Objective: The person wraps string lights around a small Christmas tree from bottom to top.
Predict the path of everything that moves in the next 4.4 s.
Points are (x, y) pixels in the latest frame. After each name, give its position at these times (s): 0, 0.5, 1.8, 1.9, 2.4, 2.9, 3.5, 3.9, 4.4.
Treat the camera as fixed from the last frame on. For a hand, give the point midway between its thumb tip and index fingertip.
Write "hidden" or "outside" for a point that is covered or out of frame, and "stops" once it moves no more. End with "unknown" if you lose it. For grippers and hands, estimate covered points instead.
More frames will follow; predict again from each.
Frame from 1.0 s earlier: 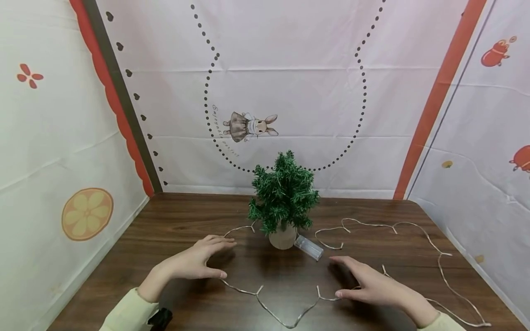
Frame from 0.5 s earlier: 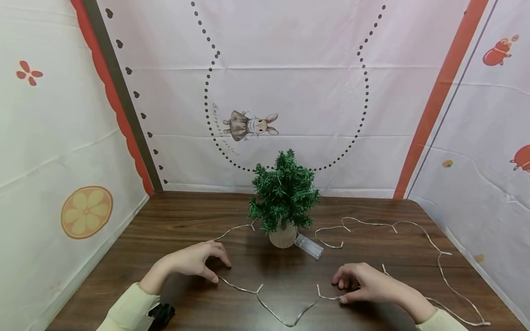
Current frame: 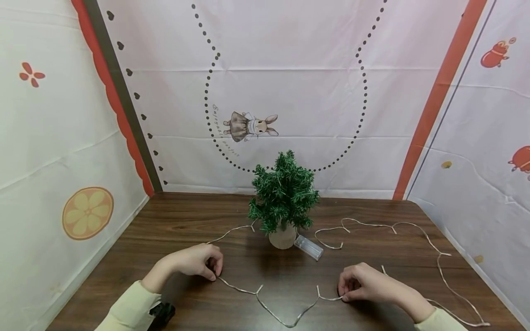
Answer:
white string lights: (317, 298) (320, 297) (341, 250) (343, 245) (346, 236) (347, 227) (342, 214) (344, 214) (344, 204)
left hand: (211, 280) (210, 276) (217, 248) (217, 248) (217, 242) (223, 219) (227, 200) (225, 203) (220, 199)
right hand: (340, 300) (346, 294) (404, 247) (409, 245) (431, 233) (451, 225) (453, 217) (455, 215) (456, 202)

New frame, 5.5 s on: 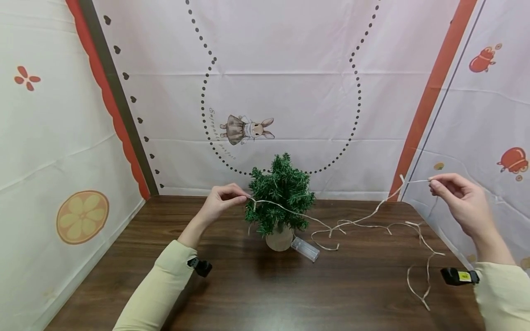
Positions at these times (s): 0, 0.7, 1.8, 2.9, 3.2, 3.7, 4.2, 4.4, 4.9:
white string lights: (341, 224) (342, 231) (345, 231) (365, 219) (369, 209) (365, 210) (360, 208) (359, 204) (356, 207)
left hand: (242, 198) (251, 208) (289, 168) (374, 196) (376, 200) (376, 198) (364, 187) (360, 183) (352, 176)
right hand: (430, 183) (423, 181) (417, 180) (412, 174) (409, 174) (406, 179) (411, 191) (417, 195) (423, 204)

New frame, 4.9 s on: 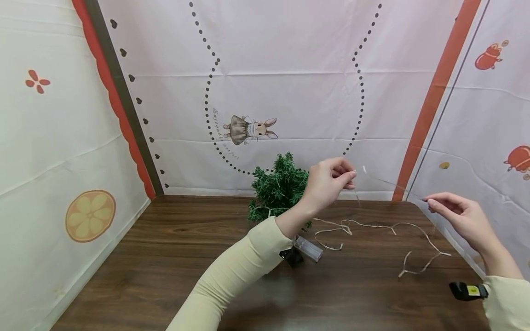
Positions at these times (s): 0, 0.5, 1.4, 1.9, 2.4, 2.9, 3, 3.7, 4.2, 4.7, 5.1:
white string lights: (359, 207) (351, 220) (347, 211) (345, 200) (334, 183) (318, 181) (318, 182) (317, 158) (318, 165) (318, 156) (318, 153)
left hand: (354, 175) (345, 167) (332, 160) (322, 149) (303, 136) (287, 132) (284, 133) (257, 137) (248, 144) (245, 148) (245, 146)
right hand: (427, 204) (429, 205) (428, 208) (439, 214) (430, 206) (418, 200) (415, 198) (400, 187) (388, 175) (394, 159) (394, 154)

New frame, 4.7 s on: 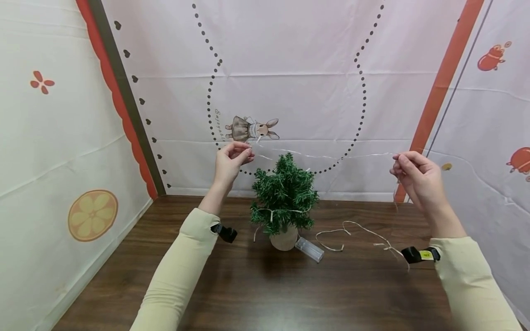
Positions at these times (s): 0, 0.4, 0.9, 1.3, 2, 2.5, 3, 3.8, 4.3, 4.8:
white string lights: (319, 157) (320, 154) (320, 153) (319, 156) (314, 179) (314, 188) (315, 196) (320, 201) (324, 199) (335, 207)
left hand: (247, 148) (246, 146) (247, 145) (247, 149) (236, 163) (235, 174) (237, 187) (251, 201) (255, 204) (255, 187)
right hand: (395, 160) (395, 155) (395, 154) (394, 154) (380, 169) (376, 185) (379, 195) (399, 199) (414, 192) (423, 184)

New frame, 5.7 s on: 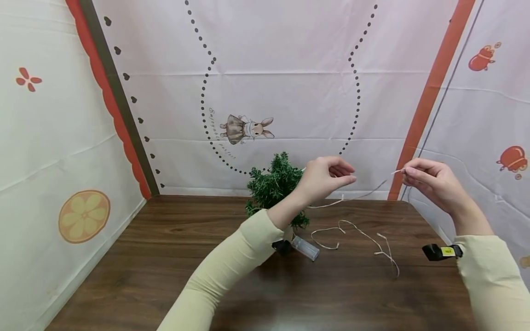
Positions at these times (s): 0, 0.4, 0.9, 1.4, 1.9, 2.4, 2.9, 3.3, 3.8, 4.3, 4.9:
white string lights: (340, 200) (351, 200) (338, 208) (338, 201) (324, 182) (322, 167) (312, 180) (309, 179) (305, 184) (303, 192) (297, 200)
left hand: (354, 176) (375, 185) (367, 179) (345, 165) (327, 149) (315, 143) (305, 137) (296, 131) (290, 125) (279, 132) (261, 144)
right hand: (406, 173) (398, 174) (391, 182) (409, 185) (421, 190) (433, 192) (419, 178) (421, 178) (432, 188) (419, 176) (393, 160)

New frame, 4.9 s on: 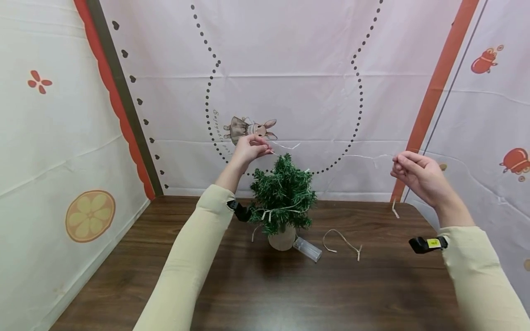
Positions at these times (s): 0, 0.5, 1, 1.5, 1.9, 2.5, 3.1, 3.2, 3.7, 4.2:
left hand: (265, 145) (254, 152) (251, 153) (246, 152) (240, 151) (232, 160) (227, 170) (226, 172) (235, 192) (250, 202)
right hand: (395, 162) (381, 152) (375, 150) (366, 144) (361, 143) (360, 150) (361, 167) (360, 170) (364, 183) (385, 182)

